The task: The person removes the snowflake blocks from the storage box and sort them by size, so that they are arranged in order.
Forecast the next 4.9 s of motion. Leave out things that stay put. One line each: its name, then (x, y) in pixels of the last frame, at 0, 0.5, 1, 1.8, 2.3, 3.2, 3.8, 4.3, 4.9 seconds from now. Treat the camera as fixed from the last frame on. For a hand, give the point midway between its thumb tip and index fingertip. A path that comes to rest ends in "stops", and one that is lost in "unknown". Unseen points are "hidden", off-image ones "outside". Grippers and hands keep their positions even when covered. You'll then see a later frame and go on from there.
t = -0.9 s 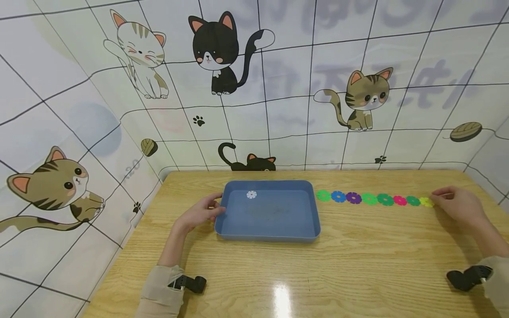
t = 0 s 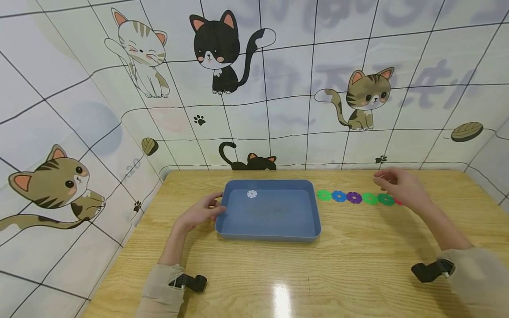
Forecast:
white snowflake block: (252, 193) (252, 193) (252, 193) (252, 193) (252, 193) (255, 203) (257, 202) (263, 194) (296, 184)
right hand: (377, 179) (335, 180) (295, 187) (260, 195) (255, 193) (256, 202) (257, 203) (265, 194) (298, 185)

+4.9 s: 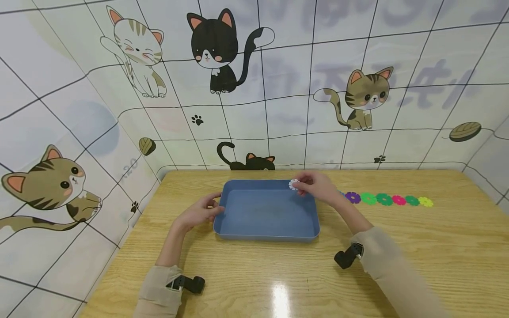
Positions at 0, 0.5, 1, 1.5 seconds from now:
white snowflake block: (294, 185) (324, 185) (363, 186) hidden
right hand: (296, 185) (328, 184) (369, 185) unknown

